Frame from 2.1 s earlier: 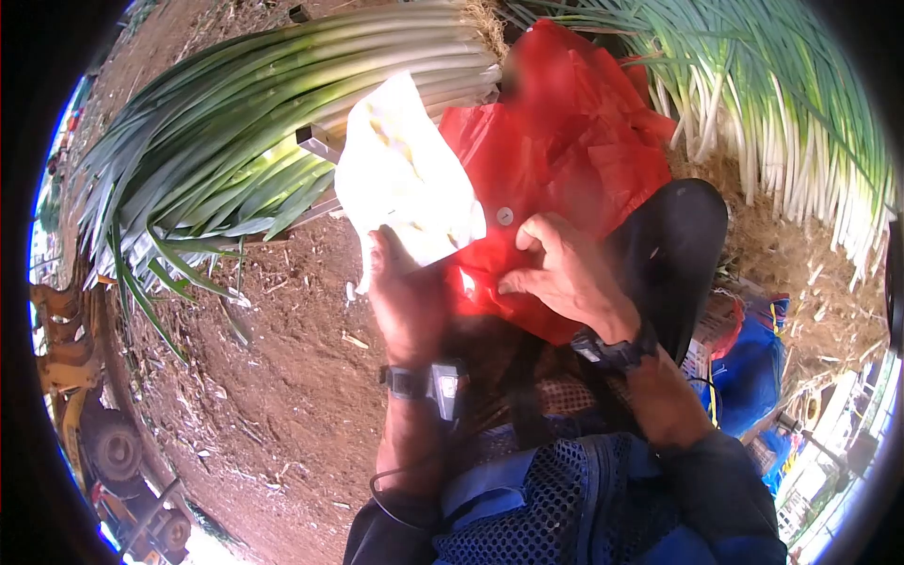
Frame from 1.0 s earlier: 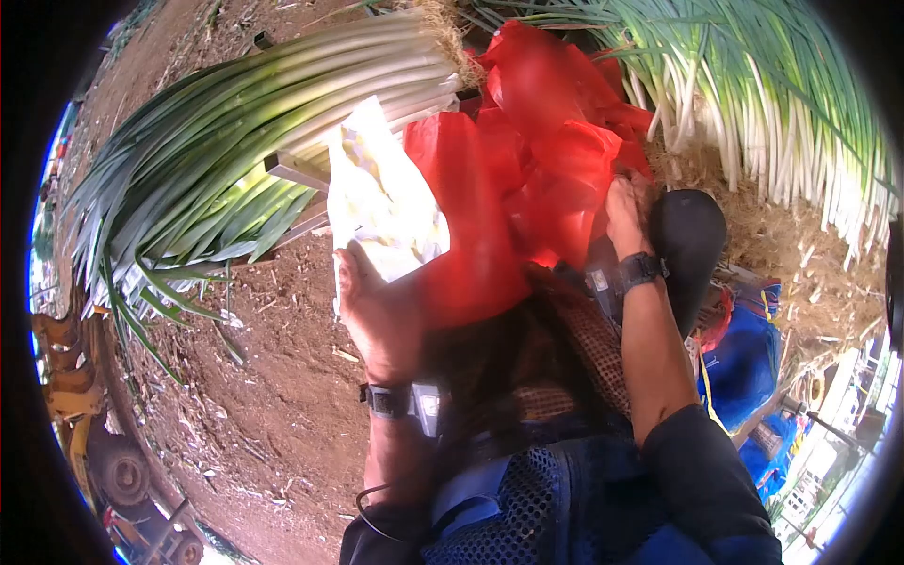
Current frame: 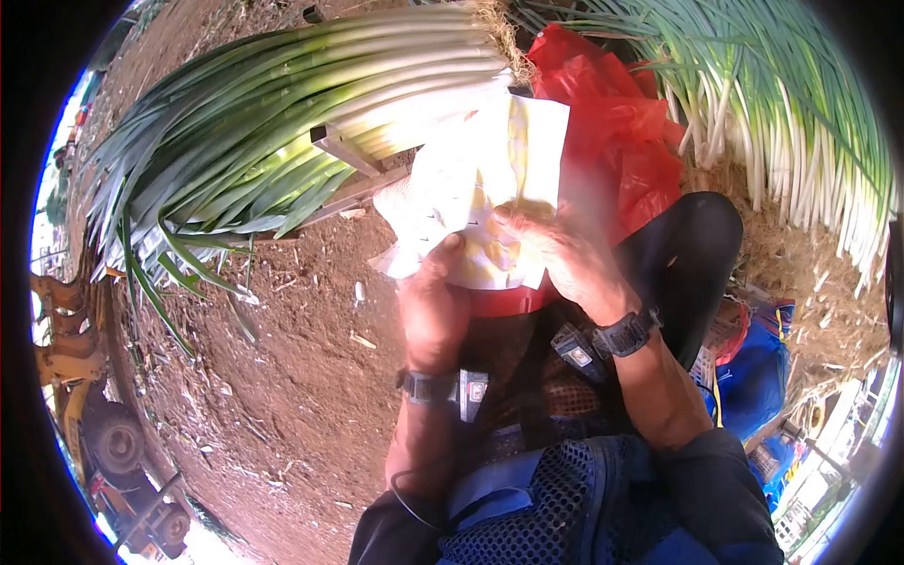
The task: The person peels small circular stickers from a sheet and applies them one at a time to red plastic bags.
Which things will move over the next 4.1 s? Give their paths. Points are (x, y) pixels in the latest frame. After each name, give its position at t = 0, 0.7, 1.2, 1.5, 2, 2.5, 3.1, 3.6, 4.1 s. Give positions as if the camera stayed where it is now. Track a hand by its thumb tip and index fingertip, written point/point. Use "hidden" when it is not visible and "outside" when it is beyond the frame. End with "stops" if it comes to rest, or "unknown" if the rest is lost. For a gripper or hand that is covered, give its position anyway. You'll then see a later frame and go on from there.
white sticker sheet: (477, 186) (470, 200) (466, 201) (471, 202) (455, 205) (446, 204) (443, 205) (467, 202) (445, 204)
left hand: (452, 240)/(443, 209) (467, 246)/(459, 214) (455, 254)/(447, 220) (455, 255)/(446, 222) (456, 261)/(453, 234) (464, 249)/(450, 209) (475, 256)/(470, 234) (464, 248)/(461, 233) (453, 252)/(454, 239)
right hand: (506, 210)/(495, 214) (494, 220)/(489, 227) (484, 229)/(481, 239) (499, 217)/(502, 223) (487, 252)/(488, 237) (489, 249)/(486, 231) (501, 241)/(500, 241) (500, 239)/(502, 232) (492, 239)/(496, 218)

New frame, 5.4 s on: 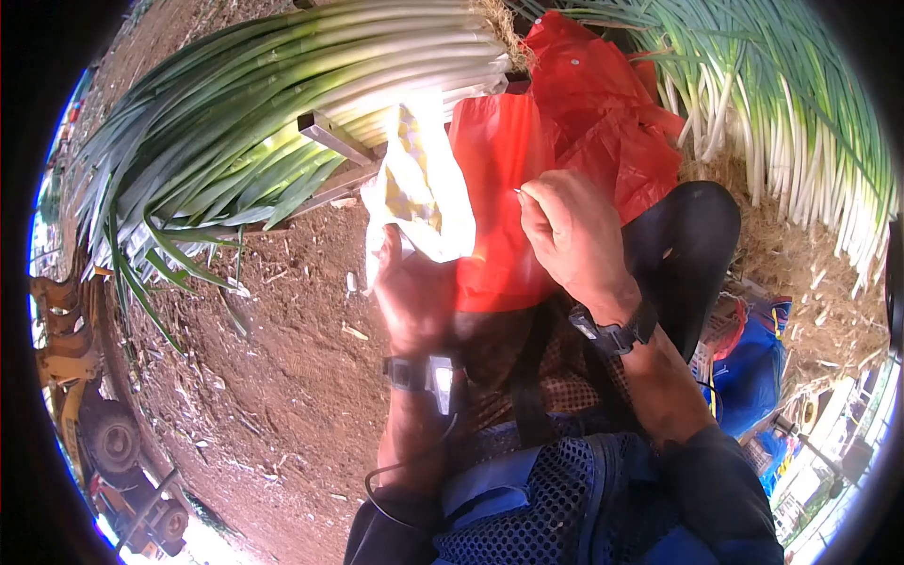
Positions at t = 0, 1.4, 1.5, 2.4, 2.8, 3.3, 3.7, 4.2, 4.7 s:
white sticker sheet: (418, 184) (427, 186) (429, 186) (426, 200) (375, 232) (370, 201) (374, 217) (378, 215) (385, 213)
red plastic bag: (497, 202) (497, 202) (497, 202) (520, 149) (474, 155) (472, 155) (465, 166) (474, 167) (473, 158)
small round sticker: (518, 191) (520, 206) (520, 206) hidden hidden hidden (476, 178) hidden hidden
left hand: (382, 225)/(407, 195) (401, 228)/(416, 213) (416, 227)/(415, 208) (400, 226)/(419, 211) (432, 235)/(427, 221) (446, 233)/(449, 219) (442, 236)/(439, 218) (430, 239)/(436, 225) (436, 228)/(441, 225)
right hand: (527, 209)/(529, 197) (606, 460)/(605, 445) (534, 305)/(558, 286) (577, 194)/(568, 205) (529, 216)/(532, 218) (494, 228)/(514, 203) (501, 264)/(514, 221) (519, 227)/(523, 207) (525, 215)/(536, 200)

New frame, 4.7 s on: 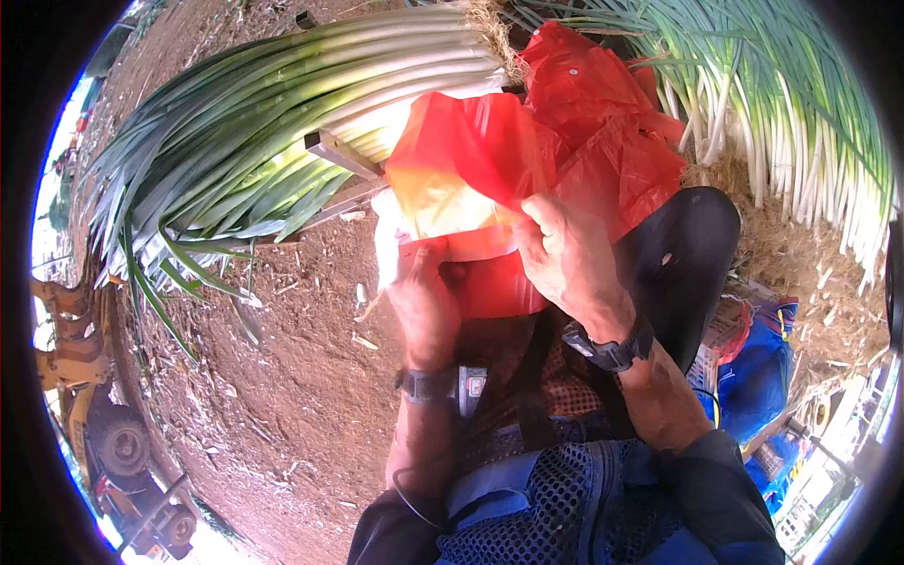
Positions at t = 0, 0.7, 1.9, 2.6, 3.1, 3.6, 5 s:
white sticker sheet: (387, 226) (384, 237) (391, 249) (407, 163) (483, 196) (454, 201) (450, 207)
red plastic bag: (469, 172) (472, 181) (475, 172) (579, 197) (609, 170) stops
left hand: (436, 240)/(440, 236) (481, 250)/(462, 226) (457, 242)/(435, 212) (371, 248)/(367, 212) (486, 244)/(469, 214) (503, 255)/(494, 229) (484, 256)/(471, 216)
right hand: (518, 225)/(527, 211) (497, 249)/(502, 254) (525, 218)/(519, 189) (477, 280)/(465, 261) (542, 348)/(538, 332) (511, 245)/(507, 233) (514, 243)/(512, 226)

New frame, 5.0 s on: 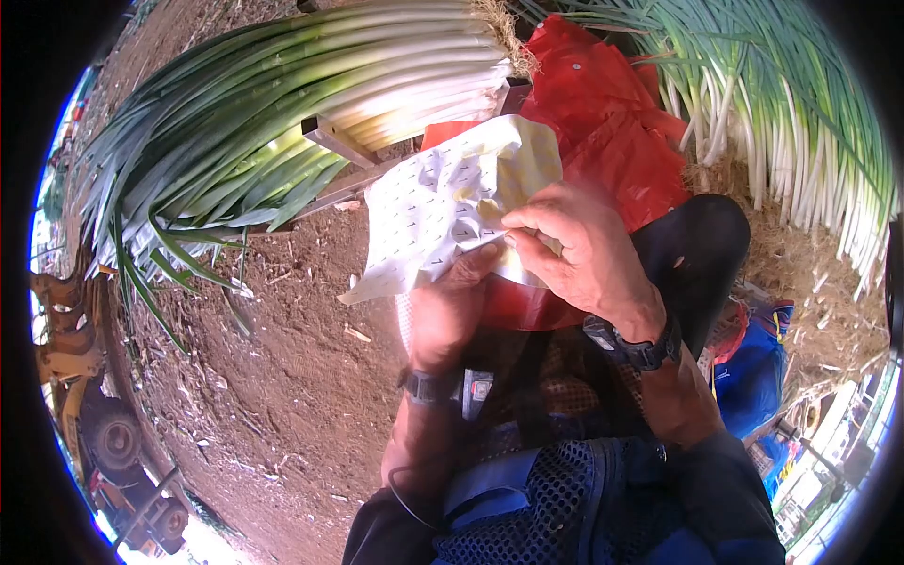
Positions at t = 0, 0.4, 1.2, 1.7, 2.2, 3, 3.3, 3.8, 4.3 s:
white sticker sheet: (455, 198) (453, 194) (438, 193) (441, 193) (425, 156) (469, 171) (495, 181) (479, 178) (403, 145)
red plastic bag: (520, 304) (520, 304) (520, 304) (520, 304) (520, 304) (520, 304) (520, 304) (520, 304) (505, 219)
small round sticker: hidden hidden (492, 240) (506, 246) (559, 186) hidden hidden hidden (519, 221)
left hand: (489, 250)/(476, 207) (483, 252)/(470, 211) (472, 249)/(472, 222) (489, 249)/(485, 218) (390, 230)/(406, 206) (436, 235)/(432, 200) (464, 254)/(453, 219) (422, 237)/(433, 211) (345, 238)/(363, 223)
right hand: (521, 236)/(519, 219) (509, 246)/(509, 228) (508, 255)/(507, 231) (518, 244)/(521, 238) (563, 188)/(564, 183) (564, 209)/(560, 209) (570, 206)/(564, 201) (563, 218)/(562, 208) (521, 270)/(529, 262)

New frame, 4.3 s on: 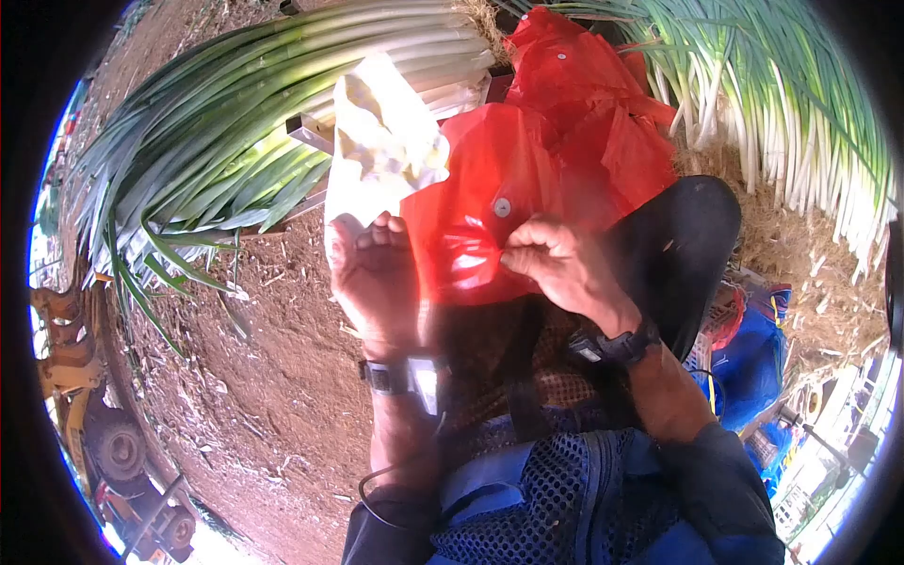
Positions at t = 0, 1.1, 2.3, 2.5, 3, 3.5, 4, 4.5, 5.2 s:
white sticker sheet: (381, 137) (449, 152) (442, 161) (432, 168) (414, 177) (419, 176) (427, 181) stops
red plastic bag: (483, 205) (590, 181) (599, 155) stops
left hand: (327, 231)/(345, 216) (380, 206)/(400, 197) (450, 234)/(431, 198) (453, 235)/(428, 197) (451, 244)/(440, 205) (443, 241)/(429, 201) (457, 246)/(432, 199) (458, 248)/(441, 204) (465, 250)/(446, 209)
right hand: (505, 257)/(514, 249) (635, 149)/(625, 153) (486, 225)/(490, 200) (486, 237)/(486, 200) (481, 249)/(473, 209) (480, 239)/(477, 207) (483, 233)/(480, 215) (485, 240)/(486, 220) (489, 238)/(490, 229)

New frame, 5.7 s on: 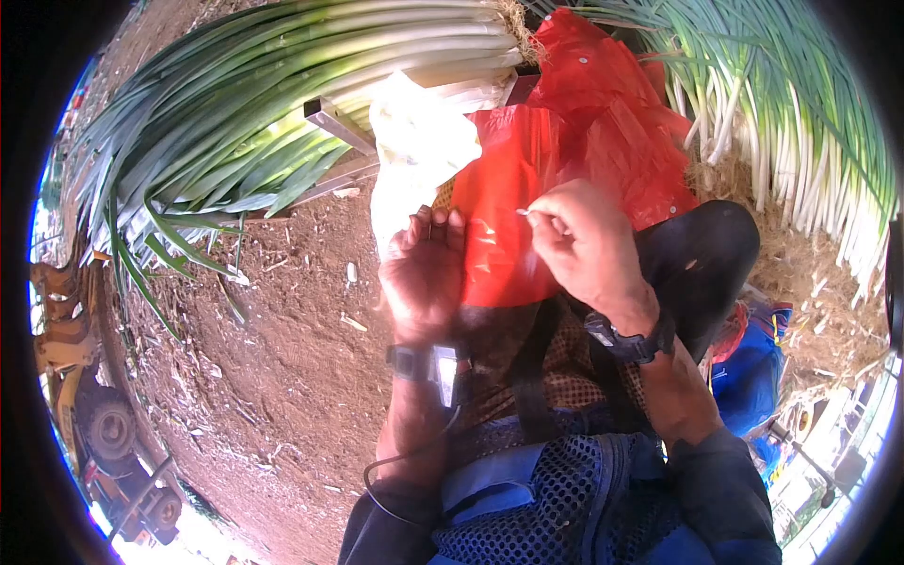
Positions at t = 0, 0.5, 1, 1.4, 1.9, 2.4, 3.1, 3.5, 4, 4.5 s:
white sticker sheet: (417, 148) (434, 147) (370, 159) (425, 171) (406, 172) (412, 175) (371, 173) (389, 184) (366, 160) (349, 172)
red plastic bag: (506, 202) (506, 202) (501, 204) (514, 206) (522, 188) (520, 168) (494, 197) (495, 195) (480, 188) (473, 192)
small round sticker: (523, 212) (518, 219) (519, 220) (528, 217) (540, 193) (525, 202) (505, 214) (500, 211) (479, 199) (476, 196)
left hand: (398, 229)/(411, 229) (409, 230)/(412, 224) (351, 242)/(345, 199) (402, 241)/(414, 222) (375, 244)/(381, 250) (398, 230)/(410, 217) (391, 201)/(407, 194) (414, 214)/(422, 202) (396, 190)/(406, 181) (357, 191)/(372, 185)
right hand: (540, 218)/(545, 209) (528, 259)/(534, 231) (524, 257)/(531, 244) (533, 275)/(542, 251) (550, 248)/(551, 241) (562, 232)/(558, 231) (498, 290)/(505, 270) (496, 280)/(500, 273) (507, 290)/(516, 274) (514, 267)/(530, 265)

